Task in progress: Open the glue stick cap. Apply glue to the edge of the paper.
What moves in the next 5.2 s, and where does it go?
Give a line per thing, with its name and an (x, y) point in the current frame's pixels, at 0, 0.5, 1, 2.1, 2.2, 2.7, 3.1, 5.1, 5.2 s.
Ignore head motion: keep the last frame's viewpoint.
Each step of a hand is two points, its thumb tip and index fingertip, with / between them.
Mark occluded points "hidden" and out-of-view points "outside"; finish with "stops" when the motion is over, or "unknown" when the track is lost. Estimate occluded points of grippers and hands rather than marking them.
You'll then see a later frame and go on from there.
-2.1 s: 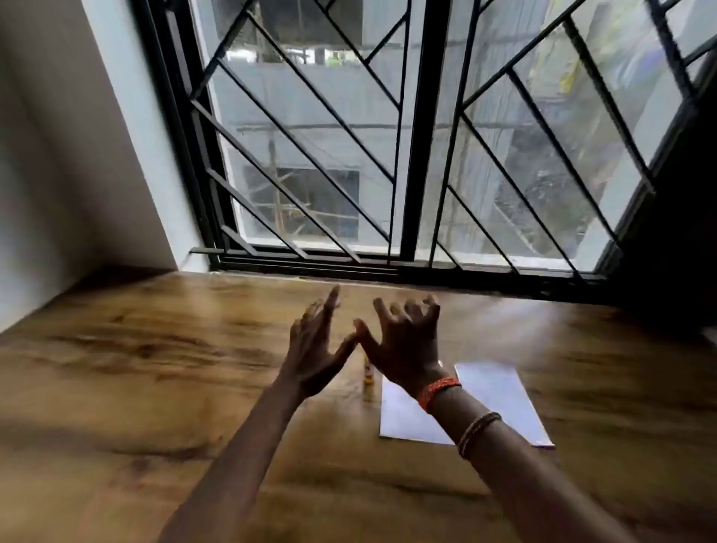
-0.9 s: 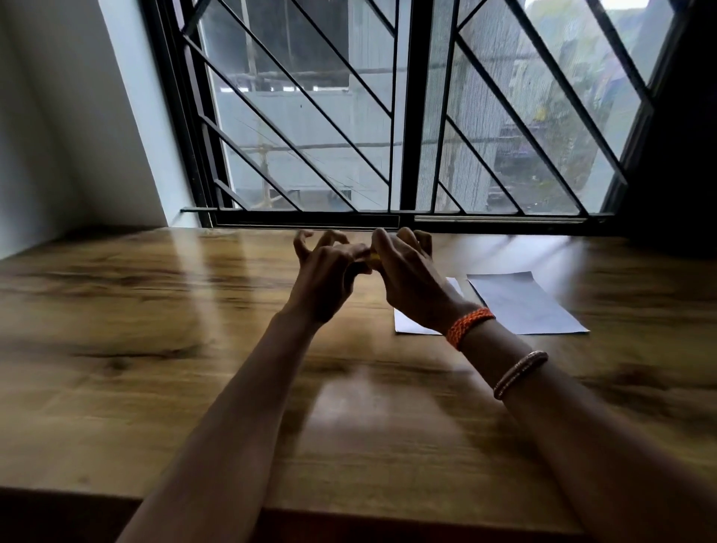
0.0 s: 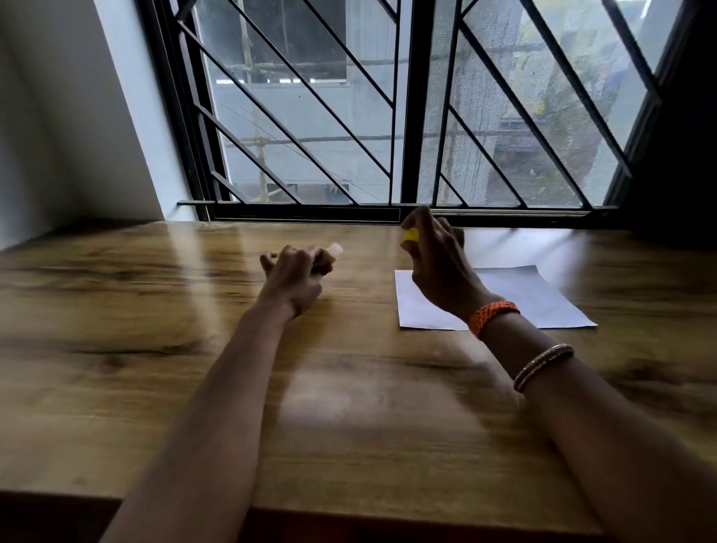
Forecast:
white glue stick with yellow base: (327, 256) (338, 257) (335, 240) (364, 220) (367, 217) (360, 220) (367, 222) (380, 221) (378, 226)
yellow glue stick cap: (410, 235) (361, 266) (327, 317) (336, 321) stops
left hand: (314, 269)/(326, 254) (339, 256)/(341, 247) (339, 235)/(345, 241) (363, 220)/(371, 214) (368, 219)/(374, 207) (362, 207)/(363, 221) (365, 212)/(374, 221) unknown
right hand: (412, 246)/(406, 227) (351, 275)/(344, 256) (321, 329)/(319, 294) (391, 224)/(391, 234) (396, 218)/(385, 241) (385, 243)/(387, 223) (395, 221)/(399, 234) (417, 209)/(398, 254) (414, 211)/(400, 239)

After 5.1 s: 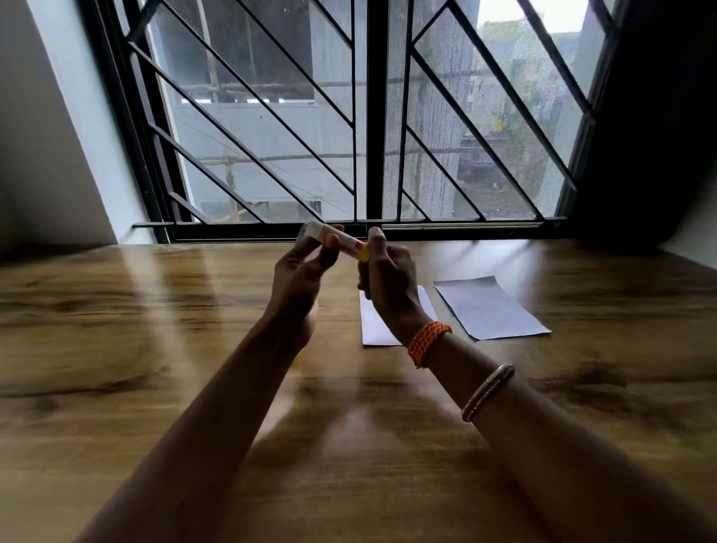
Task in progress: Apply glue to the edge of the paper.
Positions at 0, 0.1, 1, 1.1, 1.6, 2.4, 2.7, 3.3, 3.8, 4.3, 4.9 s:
white glue stick with yellow base: (337, 240) (336, 244) (312, 242) (311, 237) (307, 244) (308, 242) (312, 244) (315, 240) (311, 249) (314, 243) (315, 237)
right hand: (373, 227)/(356, 272) (370, 228)/(358, 256) (326, 259)/(330, 248) (320, 256)/(330, 248) (324, 261)/(316, 235) (321, 271)/(322, 245) (336, 267)/(330, 252) (328, 253)/(338, 245) (320, 255)/(336, 254) (333, 259)/(339, 242) (343, 233)/(342, 254)

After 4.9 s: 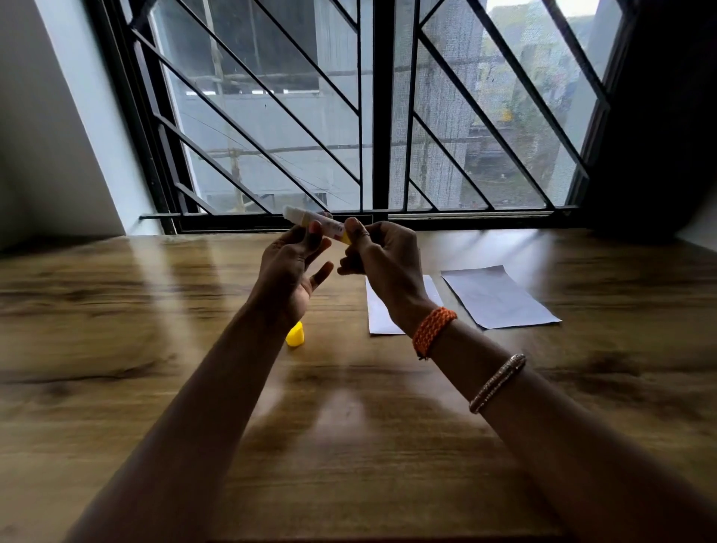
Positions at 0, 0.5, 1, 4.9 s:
white glue stick with yellow base: (320, 225) (335, 225) (400, 224) (386, 285)
left hand: (316, 225)/(323, 216) (334, 228)/(345, 222) (382, 275)/(377, 254) unknown
right hand: (349, 221)/(349, 243) (370, 218)/(345, 250) (388, 214)/(402, 219) (364, 297)/(369, 301)

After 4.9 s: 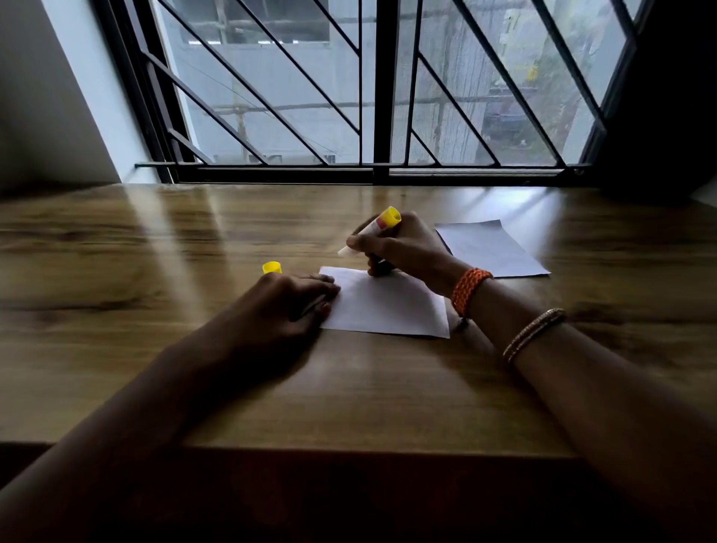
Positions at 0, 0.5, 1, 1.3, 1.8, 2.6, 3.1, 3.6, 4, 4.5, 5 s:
white glue stick with yellow base: (372, 230) (349, 237) (345, 237) (346, 238) (348, 237) (368, 239) (378, 241) (409, 245) (441, 248) (455, 248) (462, 249)
white paper sheet: hidden (381, 300) (382, 300) (382, 301) (380, 305) (380, 304) (379, 305) (379, 305) (379, 305) (383, 305) (397, 306)
right hand: (349, 241)/(355, 246) (340, 255)/(336, 243) (332, 253)/(340, 249) (332, 255)/(339, 250) (334, 255)/(339, 250) (352, 256)/(360, 257) (363, 258)/(374, 256) (395, 261)/(399, 261) (423, 264)/(431, 262) (438, 264)/(447, 263) (442, 263)/(456, 261)

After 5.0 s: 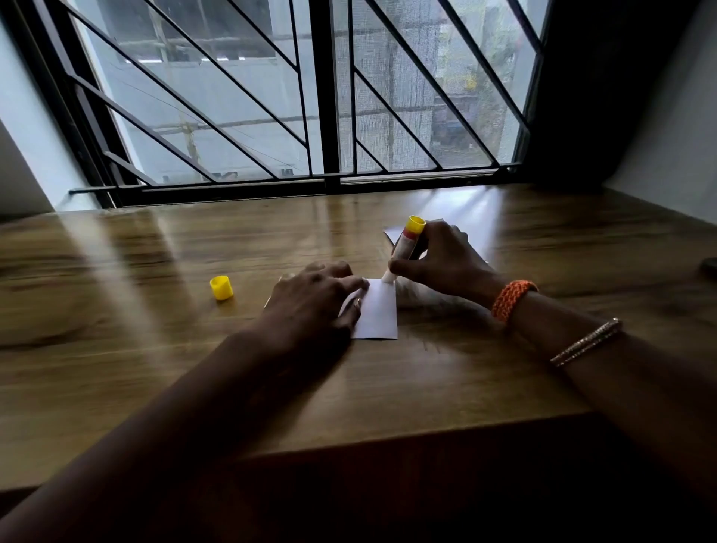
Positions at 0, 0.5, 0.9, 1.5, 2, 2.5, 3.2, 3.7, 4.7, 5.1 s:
white glue stick with yellow base: (404, 247) (418, 251) (416, 256) (416, 276) (423, 248) (390, 223) (392, 238) (399, 249) (434, 300) (443, 242)
white paper sheet: (350, 308) (346, 308) (345, 307) (345, 304) (348, 307) (356, 312) (357, 319) (357, 316) (354, 314) (370, 305)
left hand: (364, 294)/(372, 278) (370, 299)/(382, 277) (369, 299)/(381, 277) (371, 297)/(378, 268) (357, 280)/(362, 256) (356, 295)/(331, 288) (369, 298)/(373, 276) (369, 297)/(371, 274) (368, 296)/(370, 276) (360, 295)/(331, 295)
right hand: (388, 262)/(401, 259) (395, 264)/(406, 262) (394, 270)/(405, 270) (394, 292)/(402, 293) (403, 264)/(405, 269) (372, 235)/(379, 243) (374, 249)/(385, 248) (381, 260)/(387, 262) (419, 319)/(420, 319) (420, 250)/(426, 258)

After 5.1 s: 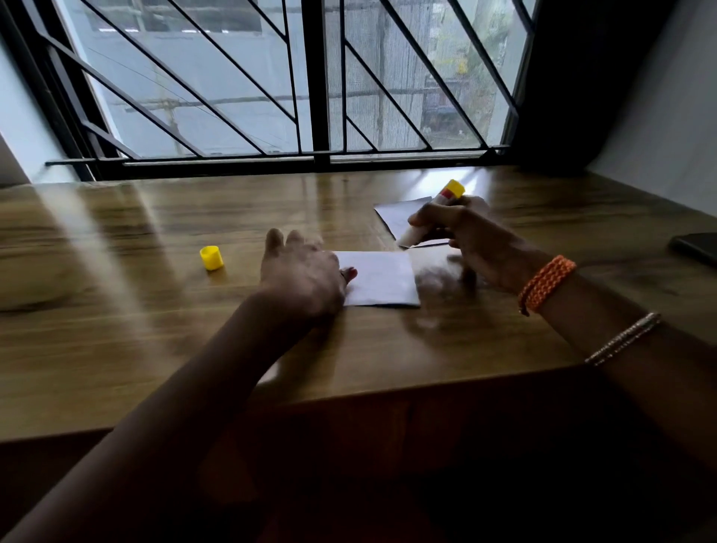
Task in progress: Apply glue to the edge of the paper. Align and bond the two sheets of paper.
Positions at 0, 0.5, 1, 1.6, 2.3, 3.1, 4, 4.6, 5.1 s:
white glue stick with yellow base: (431, 214) (404, 215) (393, 217) (418, 235) (368, 157) (216, 196) (223, 195) stops
white paper sheet: (360, 278) (347, 276) (346, 277) (344, 276) (340, 289) stops
white paper sheet: (414, 219) (414, 219) (414, 219) (414, 219) (414, 219) (414, 219) (423, 219) (421, 207) (362, 180)
left hand: (350, 266)/(321, 267) (372, 261)/(363, 240) (372, 273)/(371, 260) (372, 272)/(371, 257) (327, 236)/(336, 239) (182, 194)/(200, 206) (337, 202)/(350, 209) (348, 199)/(357, 191) (328, 168)/(334, 163)
right hand: (409, 222)/(415, 228) (383, 228)/(394, 232) (375, 229)/(385, 229) (400, 251)/(402, 254) (351, 160)/(351, 172) (221, 218)/(221, 184) (429, 196)/(429, 206) (417, 162)/(417, 166) (322, 141)/(318, 142)

